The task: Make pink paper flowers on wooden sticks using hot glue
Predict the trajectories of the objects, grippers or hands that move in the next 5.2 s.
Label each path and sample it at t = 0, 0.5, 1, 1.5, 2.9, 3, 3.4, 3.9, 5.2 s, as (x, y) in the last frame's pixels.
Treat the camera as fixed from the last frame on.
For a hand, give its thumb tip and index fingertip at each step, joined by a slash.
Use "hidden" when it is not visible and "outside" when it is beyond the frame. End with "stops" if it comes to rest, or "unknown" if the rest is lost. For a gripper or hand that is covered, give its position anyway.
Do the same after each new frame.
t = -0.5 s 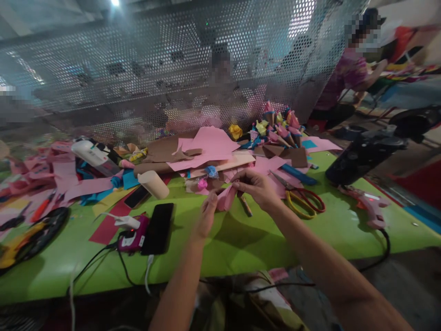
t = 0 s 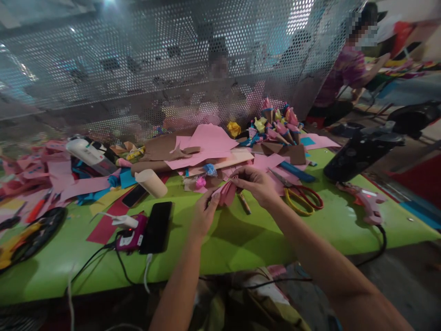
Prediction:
pink pleated paper flower: (227, 192) (227, 192) (221, 196) (219, 193) (223, 193) (224, 193) (224, 188) (222, 185) (217, 183)
left hand: (218, 192)/(223, 191) (219, 194)/(217, 179) (227, 200)/(225, 192) (229, 199)/(223, 189) (221, 196)/(223, 188) (224, 197)/(225, 189) (223, 194)/(222, 185) (226, 196)/(221, 184) (220, 192)/(213, 185)
right hand: (230, 180)/(231, 177) (228, 180)/(231, 179) (226, 187)/(229, 184) (223, 186)/(228, 183) (231, 180)/(229, 178) (231, 180)/(229, 178) (230, 180)/(229, 173) (220, 190)/(230, 192) (218, 192)/(225, 193)

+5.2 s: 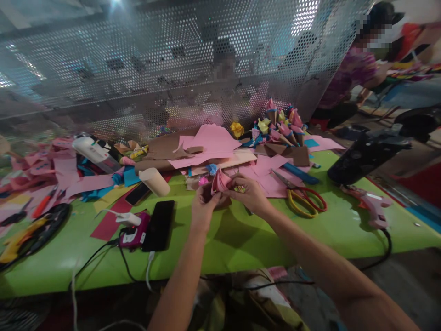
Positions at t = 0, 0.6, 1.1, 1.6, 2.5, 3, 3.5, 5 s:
pink pleated paper flower: (220, 183) (217, 184) (219, 183) (220, 185) (224, 194) (224, 198) (224, 195) (227, 193)
left hand: (223, 192)/(215, 184) (218, 191)/(210, 186) (220, 190)/(212, 185) (217, 190)/(213, 181) (217, 190)/(216, 187) (217, 191)/(218, 190) (233, 201)/(228, 191) (220, 191)/(226, 185)
right hand: (221, 192)/(228, 193) (227, 189)/(230, 187) (221, 192)/(228, 193) (224, 191)/(231, 189) (232, 188)/(226, 174) (227, 195)/(225, 180) (228, 188)/(232, 179) (232, 184)/(233, 180)

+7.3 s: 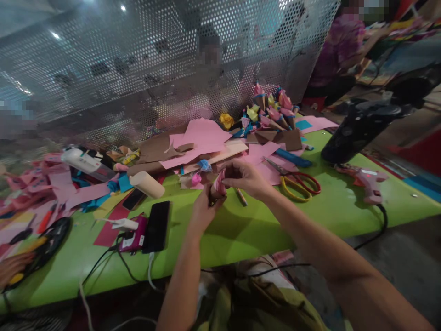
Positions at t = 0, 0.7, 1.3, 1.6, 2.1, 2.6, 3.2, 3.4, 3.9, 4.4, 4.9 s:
pink pleated paper flower: (219, 184) (217, 187) (217, 186) (218, 186) (212, 187) (214, 187) (213, 189) (215, 188) (216, 194) (213, 188) (214, 189)
brown paper cone: (212, 195) (210, 197) (209, 196) (211, 194) (210, 197) (209, 201) stops
left hand: (225, 197)/(219, 189) (224, 200)/(219, 184) (222, 194)/(219, 187) (219, 193)/(218, 186) (214, 190)/(217, 185) (210, 190)/(214, 184) (210, 191)/(215, 187) (212, 192)/(218, 184) (209, 192)/(216, 189) stops
right hand: (221, 183)/(221, 175) (224, 192)/(214, 180) (219, 188)/(212, 174) (222, 183)/(219, 181) (218, 187)/(216, 178) (214, 194)/(220, 195) (212, 195)/(219, 199) (212, 198)/(221, 198) (213, 207)/(215, 206) (213, 199)/(216, 197) (214, 194)/(217, 197)

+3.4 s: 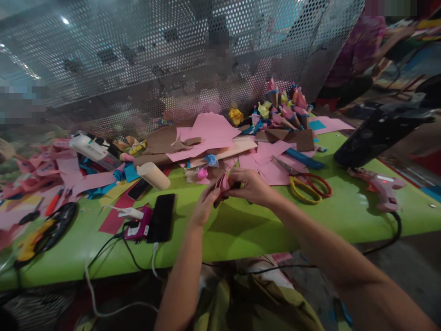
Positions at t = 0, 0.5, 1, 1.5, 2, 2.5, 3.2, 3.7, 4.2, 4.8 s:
left hand: (220, 187)/(225, 179) (217, 186)/(223, 184) (216, 183)/(220, 182) (216, 184)/(220, 183) (215, 183)/(214, 174) (222, 186)/(220, 169) (214, 182)/(218, 176) stops
right hand: (220, 193)/(229, 193) (222, 202)/(222, 201) (221, 193)/(223, 192) (222, 189)/(225, 192) (226, 179)/(224, 180) (219, 184)/(222, 186) (221, 186)/(221, 189) (221, 190)/(222, 192) (222, 184)/(219, 185) (225, 186)/(222, 189)

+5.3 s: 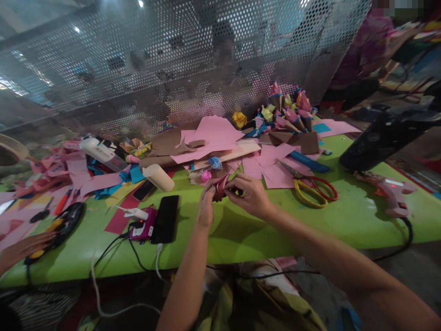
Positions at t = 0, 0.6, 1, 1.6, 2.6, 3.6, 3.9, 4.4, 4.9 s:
left hand: (214, 186)/(222, 184) (217, 186)/(224, 183) (220, 194)/(224, 187) (218, 189)/(220, 186) (212, 186)/(216, 185) (216, 185)/(219, 187) stops
right hand: (228, 190)/(225, 194) (231, 183)/(228, 182) (231, 189)/(228, 188) (229, 190)/(229, 192) (222, 196)/(226, 197) (221, 199)/(220, 198) (222, 198)/(219, 200) (223, 200)/(219, 203) (224, 201)/(220, 202)

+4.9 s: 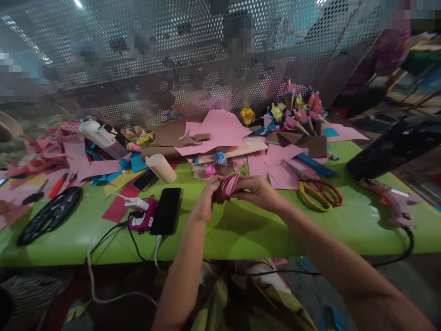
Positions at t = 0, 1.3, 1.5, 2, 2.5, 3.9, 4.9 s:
pink pleated paper flower: (230, 184) (217, 195) (219, 189) (224, 184) (225, 182) (229, 175) (224, 177)
left hand: (222, 182)/(227, 184) (211, 190)/(213, 196) (215, 183)/(214, 191) (215, 183)/(220, 183) (214, 181)/(219, 181) (221, 182)/(224, 170) (216, 177)/(223, 173)
right hand: (230, 197)/(225, 198) (234, 203)/(227, 207) (234, 195)/(227, 198) (228, 192)/(226, 195) (227, 193)/(226, 195) (226, 187)/(225, 188) (231, 183)/(234, 184)

